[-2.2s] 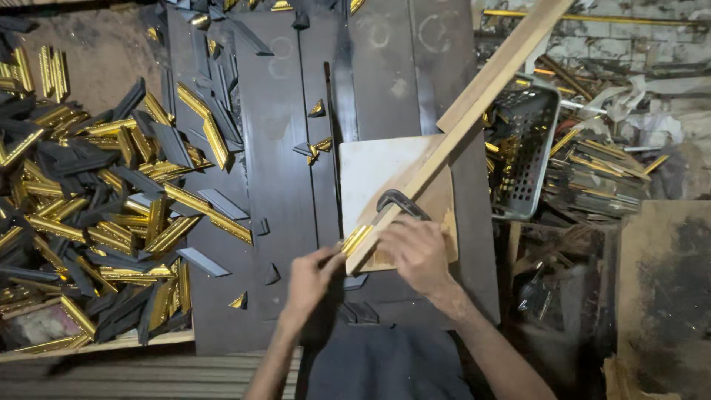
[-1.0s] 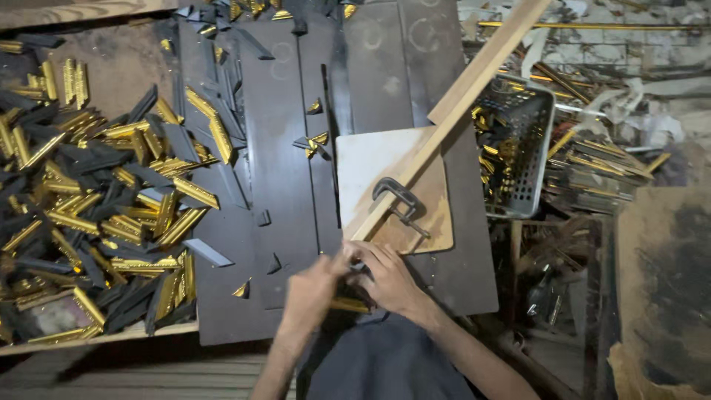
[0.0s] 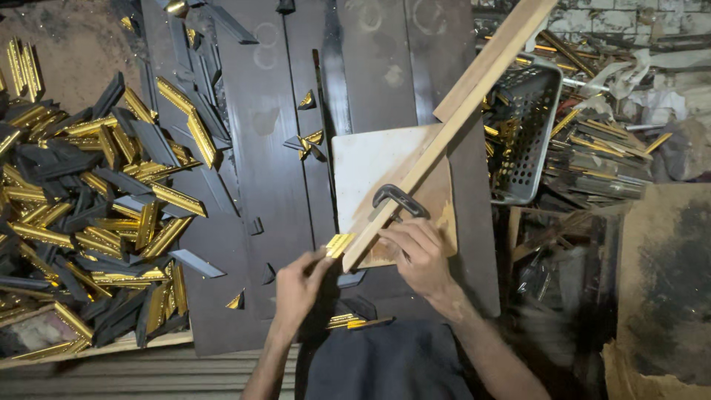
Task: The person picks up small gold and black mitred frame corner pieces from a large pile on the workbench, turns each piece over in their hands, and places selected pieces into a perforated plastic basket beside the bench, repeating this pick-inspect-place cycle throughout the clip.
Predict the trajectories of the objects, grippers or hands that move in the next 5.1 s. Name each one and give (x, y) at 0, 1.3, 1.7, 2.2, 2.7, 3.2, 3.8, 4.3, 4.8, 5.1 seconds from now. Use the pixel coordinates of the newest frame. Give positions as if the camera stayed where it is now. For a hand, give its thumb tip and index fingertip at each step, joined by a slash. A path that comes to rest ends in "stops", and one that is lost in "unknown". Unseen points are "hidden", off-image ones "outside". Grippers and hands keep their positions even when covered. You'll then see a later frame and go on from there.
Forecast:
wooden mitre jig with clamp: (409, 181) (409, 181) (403, 171) (399, 182) (408, 188) (408, 188) (394, 105) (409, 184) stops
gold and black frame piece: hidden (314, 243) (346, 231) (345, 242) (357, 296) hidden hidden hidden hidden hidden
gold and black frame piece: hidden hidden hidden hidden (222, 264) (347, 248) (337, 160) (354, 263) hidden hidden
gold and black frame piece: hidden hidden hidden hidden (245, 215) (245, 215) (259, 213) (233, 222) (338, 239) (346, 247)
left hand: (329, 255)/(326, 244) (307, 252)/(302, 243) (334, 244)/(327, 246) (221, 221)/(200, 201) (239, 255)/(217, 244) (323, 264)/(313, 253) (269, 218)/(254, 208) (243, 213)/(236, 206) (323, 251)/(320, 241) (329, 261)/(328, 253)
right hand: (384, 239)/(382, 226) (365, 288)/(361, 276) (369, 236)/(350, 222) (371, 239)/(347, 226) (358, 298)/(352, 283) (390, 241)/(389, 231) (359, 169)/(345, 157) (362, 251)/(350, 243) (375, 287)/(370, 279) (367, 253)/(352, 228)

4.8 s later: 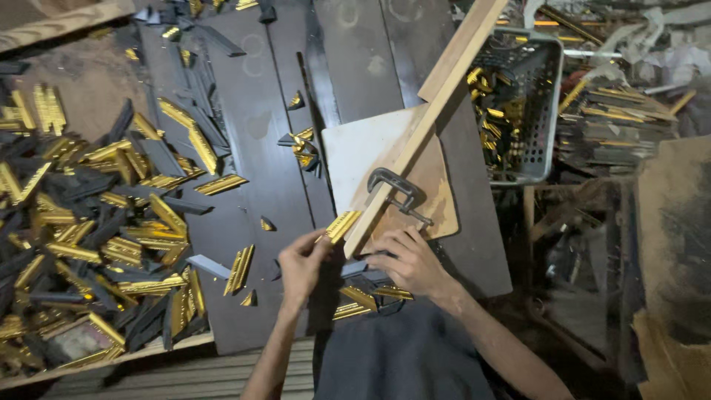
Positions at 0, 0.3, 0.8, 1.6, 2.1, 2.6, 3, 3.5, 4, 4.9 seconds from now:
wooden mitre jig with clamp: (398, 164) (398, 159) (401, 159) (399, 164) (375, 87) (399, 156) (399, 156) (382, 95) (399, 159) (378, 93)
gold and black frame piece: (221, 184) (221, 184) (229, 189) (349, 221) (324, 153) (359, 260) hidden hidden hidden hidden
gold and black frame piece: (239, 270) (239, 270) (239, 270) (239, 270) (244, 256) (241, 224) (353, 215) (334, 166) (357, 250) hidden
gold and black frame piece: (210, 267) (210, 267) (210, 267) (210, 267) (210, 267) (210, 267) (210, 267) (236, 240) (267, 226) (329, 162)
left hand: (327, 237)/(324, 228) (332, 245)/(330, 238) (230, 194)/(227, 179) (345, 233)/(339, 227) (243, 259)/(223, 248) (243, 243)/(236, 236) (344, 229)/(338, 228) (242, 252)/(227, 227) (266, 237)/(263, 226) (146, 138)/(112, 116)
right hand: (377, 265)/(372, 258) (368, 234)/(351, 210) (367, 222)/(338, 206) (379, 243)/(368, 234) (352, 156)/(334, 142) (361, 247)/(357, 245) (374, 243)/(366, 232) (345, 163)/(340, 152) (355, 242)/(353, 239) (351, 156)/(332, 146)

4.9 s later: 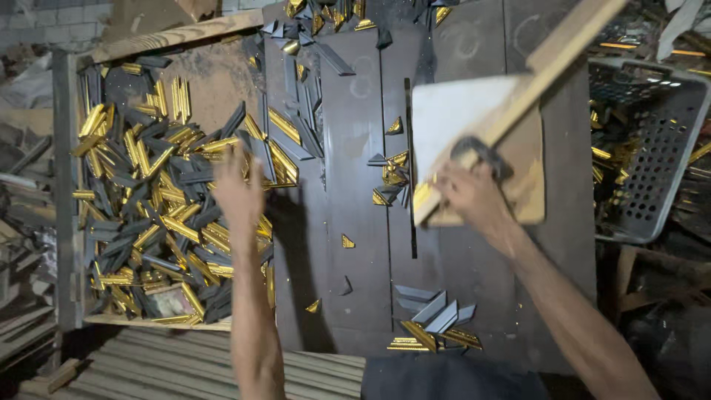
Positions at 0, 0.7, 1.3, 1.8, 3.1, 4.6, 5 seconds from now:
wooden mitre jig with clamp: (491, 133) (499, 210) (501, 210) (498, 211) (499, 212) (498, 212) (491, 140)
gold and black frame piece: (423, 196) (428, 284) hidden hidden hidden hidden hidden
gold and black frame piece: hidden (314, 224) (388, 264) (434, 257) hidden hidden hidden
gold and black frame piece: hidden (326, 227) (326, 227) (326, 227) (433, 261) hidden hidden
gold and black frame piece: hidden hidden (326, 268) (326, 268) (326, 268) (429, 265) (419, 203)
left hand: (263, 150)/(239, 128) (315, 228)/(311, 217) (393, 276)/(382, 266) (424, 270)/(418, 265) (426, 267)/(421, 261) (412, 275)/(408, 264) (368, 247)/(362, 242)
right hand: (445, 191)/(427, 178) (445, 265)/(432, 255) (454, 299)/(450, 288) (456, 284)/(442, 260) (450, 275)/(435, 254) (462, 301)/(459, 290) (455, 194)/(435, 182)

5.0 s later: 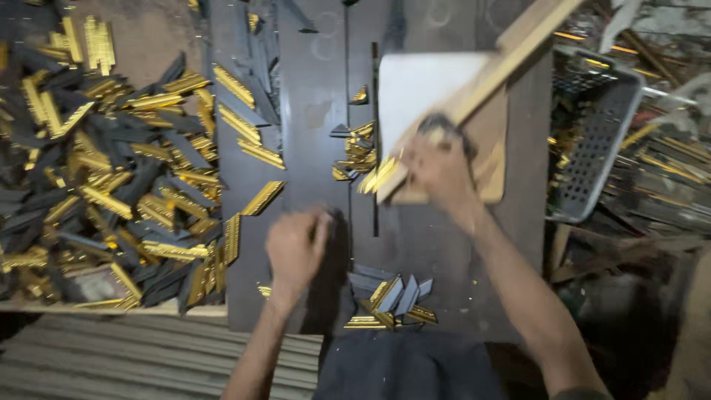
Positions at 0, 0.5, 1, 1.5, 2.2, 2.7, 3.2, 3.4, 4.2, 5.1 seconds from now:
wooden mitre jig with clamp: (455, 113) (456, 183) (460, 190) (456, 192) (456, 184) (454, 186) (454, 186) (454, 186) (454, 186) (455, 164)
gold and black frame piece: (380, 176) (389, 243) hidden hidden hidden hidden hidden hidden hidden hidden
gold and black frame piece: (263, 198) (273, 202) (380, 270) (392, 241) (392, 244) hidden hidden hidden hidden hidden
gold and black frame piece: (282, 257) (282, 257) (282, 257) (282, 257) (280, 237) (375, 269) (339, 196) (299, 51) (376, 238) (383, 218)
bunch of small triangular offcuts: (357, 151) (357, 151) (357, 151) (357, 151) (357, 151) (357, 151) (357, 151) (330, 36) hidden hidden
left hand: (325, 221)/(319, 216) (276, 200)/(263, 191) (372, 260)/(377, 249) (378, 251)/(371, 248) (280, 246)/(274, 244) (378, 275)/(371, 264) (331, 192)/(332, 182) (298, 58)/(289, 58) (362, 252)/(357, 238) (312, 253)/(302, 236)
right hand: (416, 168)/(398, 155) (402, 251)/(392, 239) (392, 265)/(391, 248) (411, 261)/(405, 238) (401, 244)/(389, 230) (398, 262)/(391, 253) (432, 252)/(433, 242) (434, 257)/(433, 249) (416, 282)/(417, 271) (407, 225)/(389, 207)

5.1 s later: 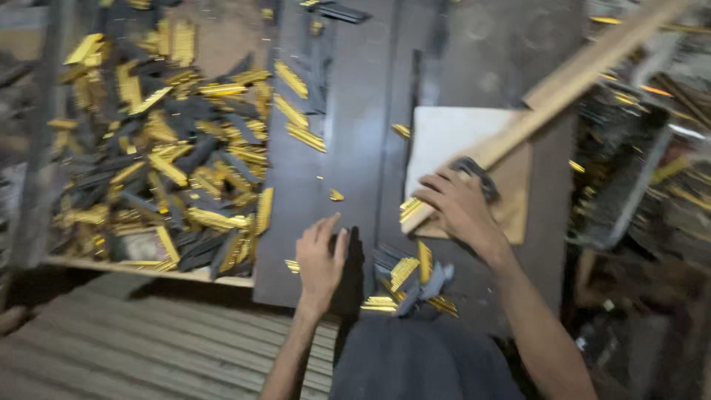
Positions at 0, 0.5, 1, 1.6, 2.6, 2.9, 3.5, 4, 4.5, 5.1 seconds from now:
handful of gold and black frame pieces: (402, 278) (413, 269) (417, 274) (362, 249) (641, 170) hidden hidden hidden hidden hidden
handful of gold and black frame pieces: hidden hidden hidden (452, 269) (452, 269) (452, 269) (438, 267) (436, 280) (438, 250) (436, 254)
left hand: (343, 233)/(335, 216) (435, 318)/(438, 258) (427, 309)/(428, 282) (380, 272)/(381, 262) (639, 186)/(659, 139) (437, 248)/(443, 235) (407, 303)/(409, 278) (409, 294)/(397, 281) (438, 263)/(431, 233) (415, 246)/(428, 237)
right hand: (434, 217)/(418, 197) (455, 272)/(460, 257) (444, 305)/(461, 278) (462, 300)/(482, 277) (577, 314)/(585, 305) (566, 299)/(573, 291) (442, 310)/(436, 267) (447, 275)/(450, 263) (440, 245)/(438, 241) (461, 262)/(455, 260)

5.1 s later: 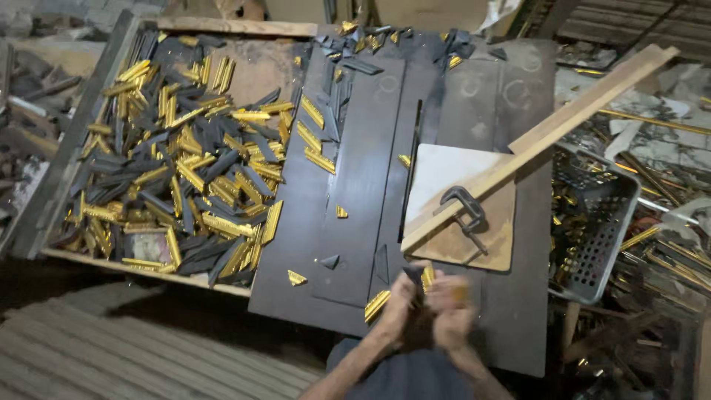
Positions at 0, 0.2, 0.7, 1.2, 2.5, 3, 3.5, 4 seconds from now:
handful of gold and black frame pieces: (428, 282) (428, 298) (438, 302) (599, 226) hidden hidden hidden hidden
handful of gold and black frame pieces: (378, 300) (378, 300) (395, 299) (412, 298) (356, 250) (368, 275) (627, 241) hidden
left hand: (408, 270)/(420, 265) (420, 270)/(415, 265) (405, 267)/(433, 268) (377, 288)/(379, 275) (351, 252)/(349, 245) (345, 264)/(338, 261) (577, 257)/(567, 229) (437, 302)/(437, 303)
right hand: (451, 288)/(445, 287) (425, 296)/(420, 291) (438, 312)/(440, 285) (579, 264)/(623, 247) (383, 332)/(384, 324) (498, 290)/(510, 281) (590, 314)/(602, 308) (569, 299)/(551, 296)

